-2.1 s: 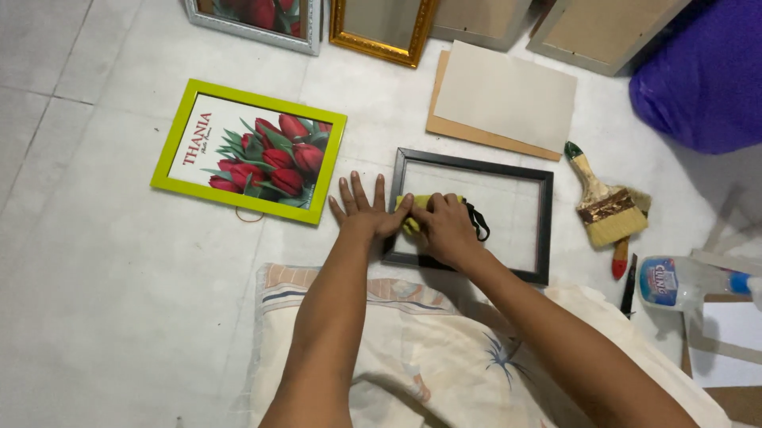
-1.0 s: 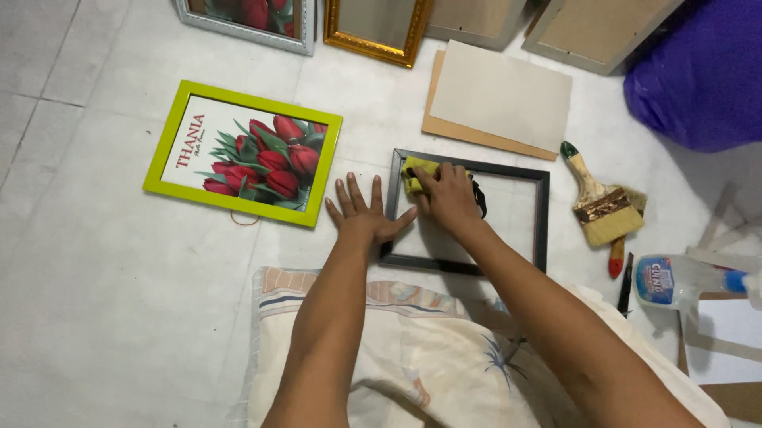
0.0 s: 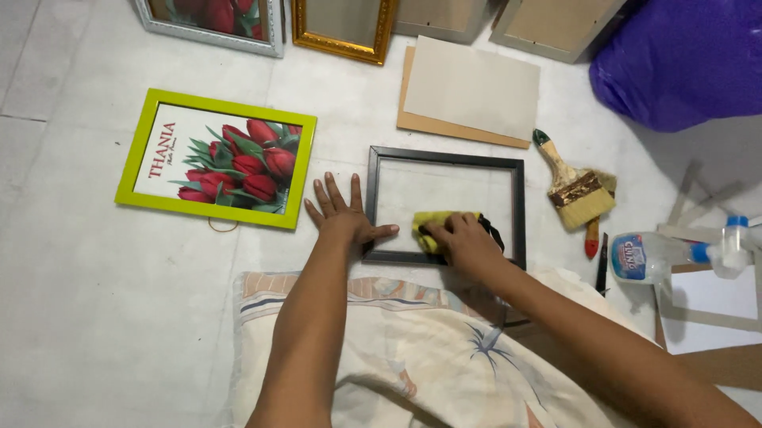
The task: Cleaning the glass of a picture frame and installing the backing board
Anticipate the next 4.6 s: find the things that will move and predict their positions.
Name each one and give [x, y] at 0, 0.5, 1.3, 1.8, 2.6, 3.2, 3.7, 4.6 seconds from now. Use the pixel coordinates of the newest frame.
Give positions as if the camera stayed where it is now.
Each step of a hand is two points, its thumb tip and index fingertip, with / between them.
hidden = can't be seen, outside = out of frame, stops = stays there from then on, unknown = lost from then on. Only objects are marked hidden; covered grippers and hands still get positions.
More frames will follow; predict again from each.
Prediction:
yellow cleaning cloth with black trim: [452, 231] [473, 186] [471, 190] [420, 196] [393, 175] [467, 206] [451, 194] [442, 191]
left hand: [398, 228]/[352, 176] [399, 227]/[353, 176] [397, 227]/[351, 176] [393, 248]/[352, 173] [383, 243]/[349, 173] [389, 250]/[348, 175] [388, 249]/[347, 175] [384, 198]/[350, 179]
right hand: [445, 245]/[428, 225] [464, 207]/[446, 183] [454, 197]/[449, 175] [418, 211]/[421, 188] [391, 192]/[397, 173] [458, 200]/[472, 185] [447, 211]/[450, 185] [436, 204]/[444, 184]

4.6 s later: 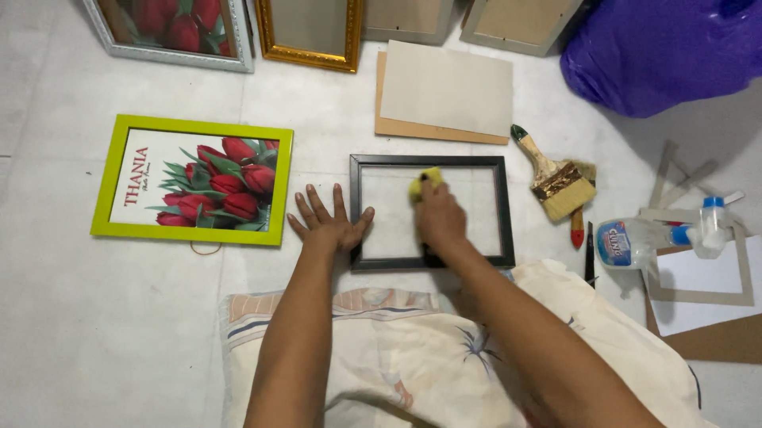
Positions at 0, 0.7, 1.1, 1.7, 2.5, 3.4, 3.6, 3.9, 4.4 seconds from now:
yellow cleaning cloth with black trim: [427, 193] [375, 193] [502, 222] [541, 219] stops
light grey paper sheet: [446, 88] [446, 88] [446, 88] [446, 88] [446, 88] [441, 100] [446, 97] [440, 102] [454, 82]
left hand: [369, 205]/[335, 188] [381, 242]/[334, 185] [384, 245]/[334, 188] [381, 237]/[331, 186] [412, 136]/[408, 118] [440, 142]/[440, 120] [450, 142]/[446, 116] [440, 140]/[440, 123] [442, 112]/[450, 98]
right hand: [423, 206]/[429, 186] [376, 202]/[372, 184] [493, 215]/[492, 202] [482, 246]/[484, 224] [488, 240]/[483, 217] [489, 234]/[482, 211] [490, 233]/[481, 210] [489, 231]/[481, 209] [502, 216]/[495, 199]

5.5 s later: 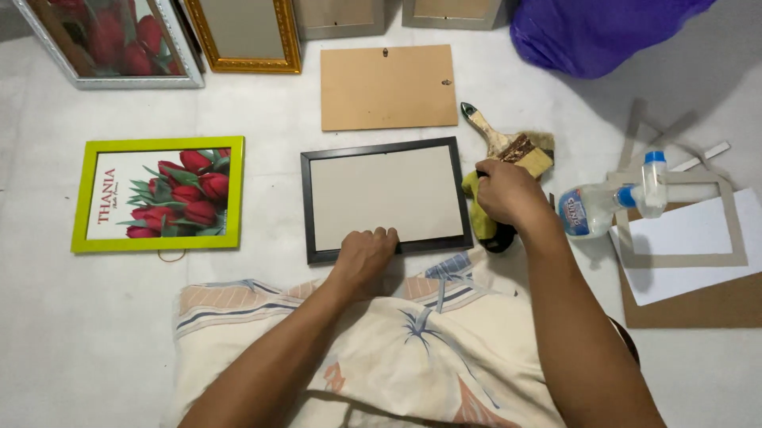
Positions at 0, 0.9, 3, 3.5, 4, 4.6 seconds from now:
yellow cleaning cloth with black trim: [486, 212] [501, 182] stops
left hand: [376, 273]/[387, 242] [323, 233]/[300, 210] unknown
right hand: [486, 182]/[477, 172] [444, 226]/[437, 224] [434, 223]/[431, 201] [434, 222]/[432, 201] [436, 221]/[436, 199] [428, 204]/[425, 183]

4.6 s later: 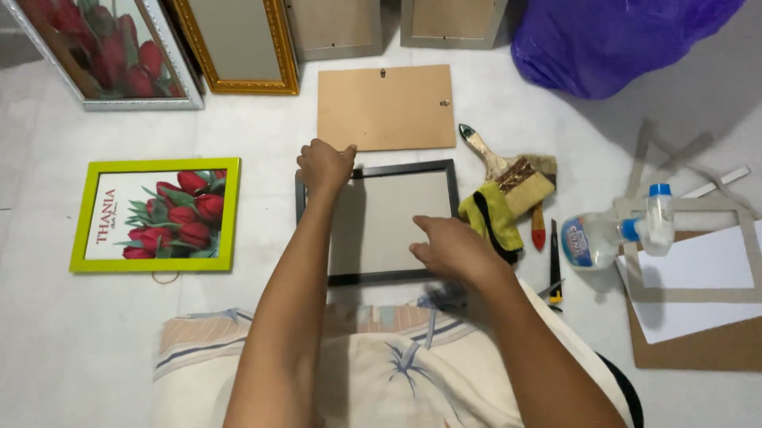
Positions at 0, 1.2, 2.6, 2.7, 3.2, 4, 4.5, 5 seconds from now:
brown backing board with metal hangers: [386, 108] [392, 207] [390, 213] [391, 213] [387, 212] stops
left hand: [354, 151]/[324, 151] [321, 246]/[311, 239] [329, 236]/[312, 235] [329, 234]/[311, 234] [343, 267]/[315, 212] [340, 262]/[316, 211] [346, 265]/[326, 211] [355, 262]/[329, 213]
right hand: [418, 249]/[417, 223] [452, 219]/[468, 206] [439, 228]/[452, 207] [441, 226]/[452, 206] [433, 257]/[443, 208] [425, 265]/[436, 224] [429, 233]/[444, 211] [423, 243]/[438, 205]

